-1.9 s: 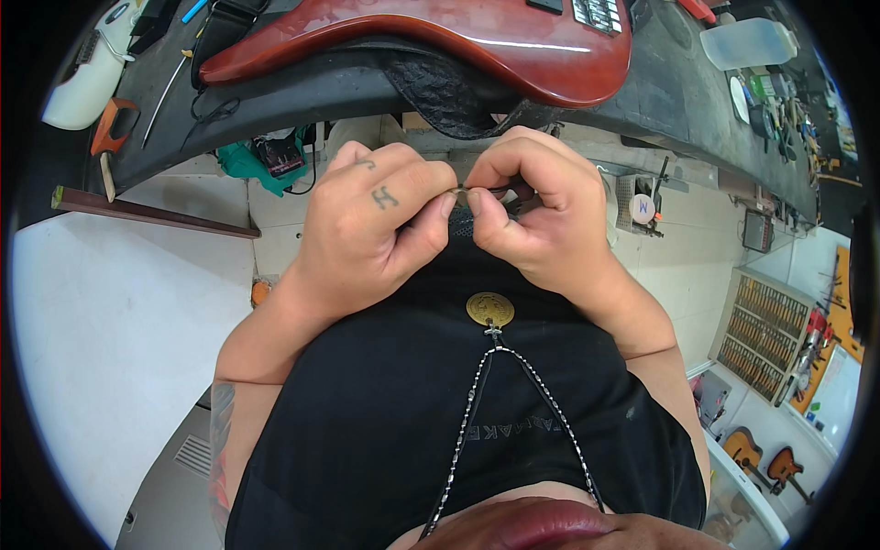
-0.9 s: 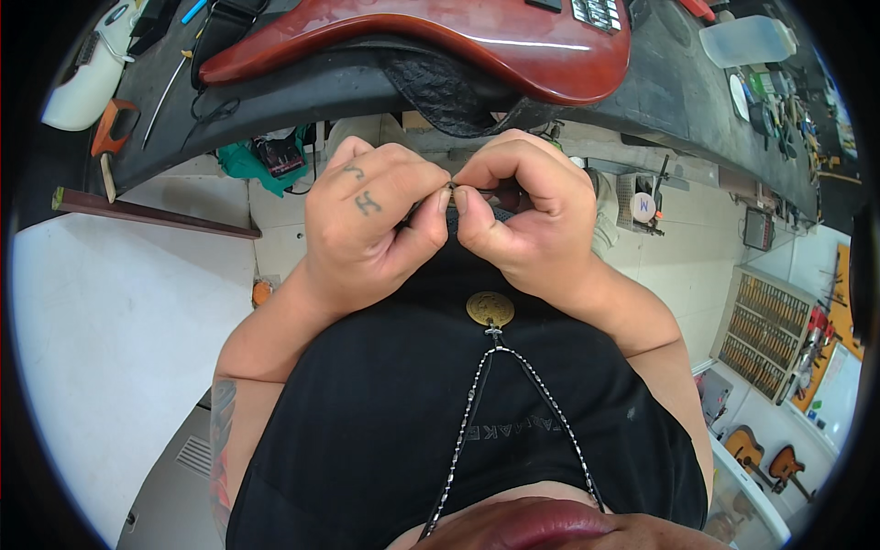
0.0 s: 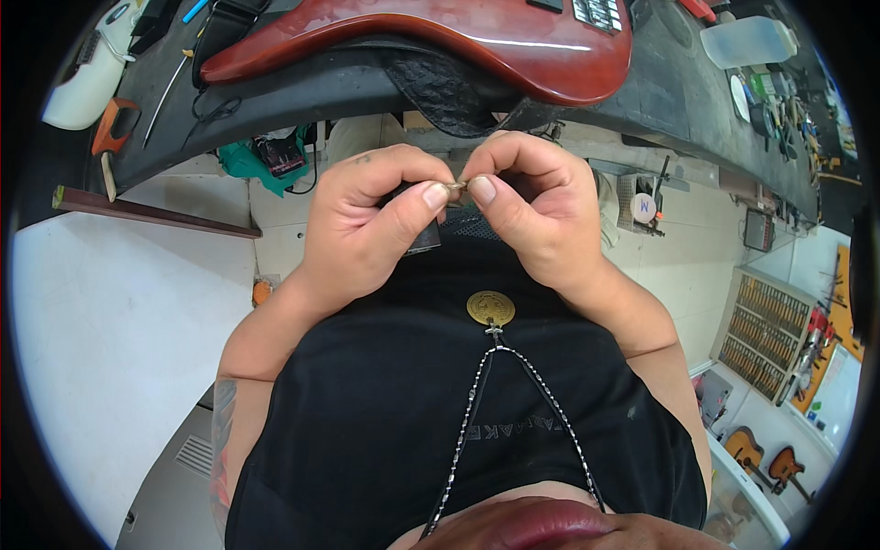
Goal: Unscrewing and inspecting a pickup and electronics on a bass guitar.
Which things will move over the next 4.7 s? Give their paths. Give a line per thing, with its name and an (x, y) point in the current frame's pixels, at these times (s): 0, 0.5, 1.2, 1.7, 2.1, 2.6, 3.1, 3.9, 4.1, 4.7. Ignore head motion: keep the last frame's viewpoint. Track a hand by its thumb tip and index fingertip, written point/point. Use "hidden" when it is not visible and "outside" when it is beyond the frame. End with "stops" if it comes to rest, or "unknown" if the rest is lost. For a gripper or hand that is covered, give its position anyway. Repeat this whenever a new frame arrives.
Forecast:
black bass pickup with wire: (424, 236) (427, 239) (430, 245) (431, 246) (432, 247) (433, 251) (437, 256) (405, 240) (461, 219) (463, 219)
left hand: (436, 189)/(448, 196) (445, 193)/(456, 198) (450, 202)/(453, 199) (447, 202)/(450, 200) (447, 207)/(453, 202) (449, 216)/(457, 211) (451, 222)/(459, 218) (448, 225)/(459, 214) (443, 218)/(459, 209) (440, 216)/(461, 211)
right hand: (474, 184)/(470, 185) (478, 181)/(470, 184) (476, 199)/(482, 184) (476, 206)/(483, 189) (474, 209)/(483, 192) (473, 216)/(484, 201) (479, 222)/(488, 205) (475, 228)/(486, 211) stops

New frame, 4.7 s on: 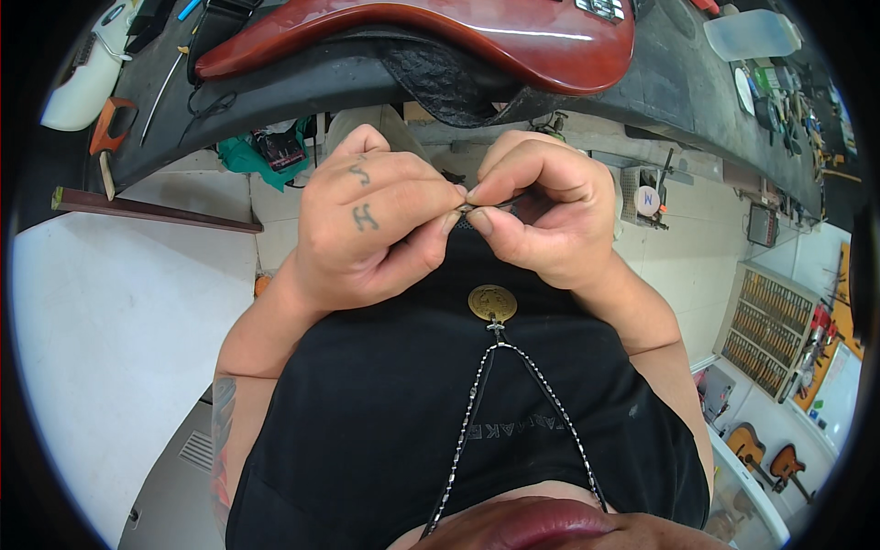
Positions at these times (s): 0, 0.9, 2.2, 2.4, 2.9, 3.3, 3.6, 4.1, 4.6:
black bass pickup with wire: (461, 210) (460, 208) (422, 226) (412, 214) (419, 226) (364, 197) (302, 188) (292, 180) (313, 163)
left hand: (437, 208)/(458, 203) (444, 215)/(459, 205) (449, 210)/(451, 197) (446, 206)/(451, 194) (438, 195)/(446, 186) (376, 151)/(391, 150) (293, 124)/(316, 121) (281, 114)/(301, 111) (324, 124)/(329, 115)
right hand: (470, 225)/(484, 204) (477, 216)/(482, 200) (487, 196)/(489, 178) (483, 198)/(482, 179) (503, 186)/(493, 163) (531, 168)/(521, 142) (584, 152)/(577, 134) (609, 130)/(605, 117) (633, 126)/(635, 122)

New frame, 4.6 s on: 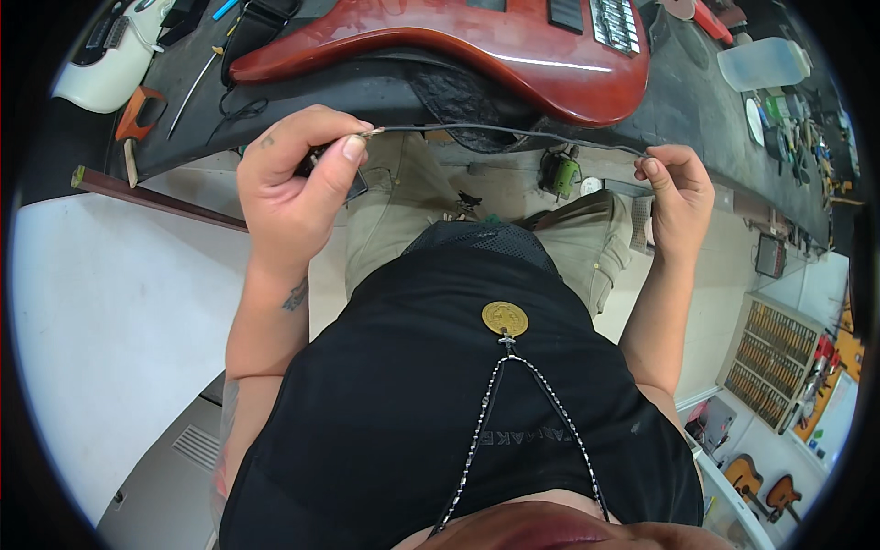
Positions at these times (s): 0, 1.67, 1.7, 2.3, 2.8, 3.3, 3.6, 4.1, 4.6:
black bass pickup with wire: (341, 176) (408, 193) (407, 193) (413, 183) (474, 167) (481, 179) (483, 177) (474, 209) hidden
left hand: (356, 141)/(362, 133) (447, 187)/(453, 178) (447, 188)/(453, 179) (457, 177)/(457, 174) (520, 168)/(522, 166) (529, 188)/(533, 184) (527, 184)/(526, 177) (507, 179)/(500, 186) (674, 59)/(658, 51)
right hand: (644, 159)/(646, 154) (483, 190)/(485, 172) (483, 189)/(485, 172) (491, 180)/(497, 164) (566, 176)/(572, 162) (578, 191)/(586, 180) (581, 184)/(587, 171) (559, 191)/(567, 182) (749, 170)/(752, 165)

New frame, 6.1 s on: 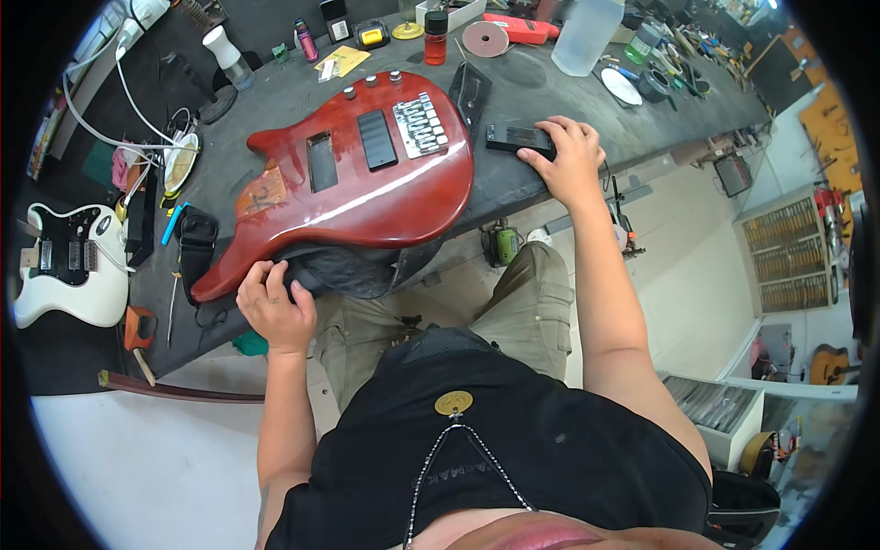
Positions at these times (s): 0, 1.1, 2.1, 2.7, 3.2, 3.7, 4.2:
black bass pickup with wire: (520, 139) (528, 124) (536, 127) (529, 129) (552, 98) (566, 102) (566, 102)
black guitar strap: (355, 269) (355, 269) (355, 269) (355, 269) (355, 269) (355, 269) (256, 385)
left hand: (293, 282)/(280, 261) (301, 277)/(289, 260) (325, 222)/(305, 202) (323, 218)/(305, 202) (300, 241)/(282, 212) (259, 262)/(249, 213) (176, 239)/(175, 186)
right hand: (526, 156)/(547, 124) (534, 142)/(541, 133) (559, 152)/(560, 141) (543, 143)/(543, 110) (557, 123)/(551, 90) (474, 194)/(451, 148) (533, 8)/outside

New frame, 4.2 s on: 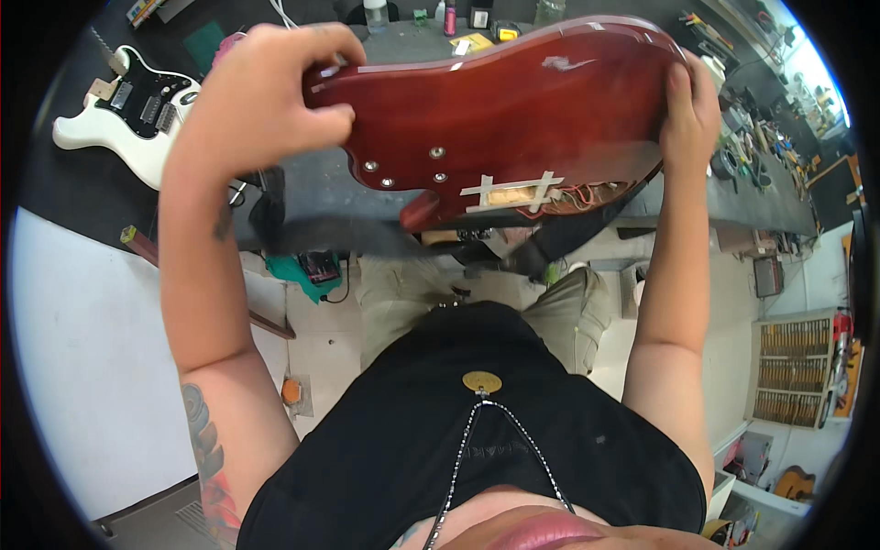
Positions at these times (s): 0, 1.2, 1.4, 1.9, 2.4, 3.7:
red bass guitar body: (502, 124) (475, 144) (471, 140) (468, 136) (471, 133) (389, 149)
black guitar strap: (392, 242) (466, 234) (466, 234) (466, 234) (466, 234) (286, 284)
left hand: (334, 104)/(351, 63) (411, 216)/(406, 171) (410, 208)/(402, 165) (409, 213)/(402, 169) (412, 218)/(402, 172) (303, 286)/(275, 252)
right hand: (668, 70)/(661, 55) (533, 83)/(556, 96) (537, 103)/(544, 93) (495, 199)/(499, 168) (506, 192)/(514, 154) (298, 270)/(307, 223)

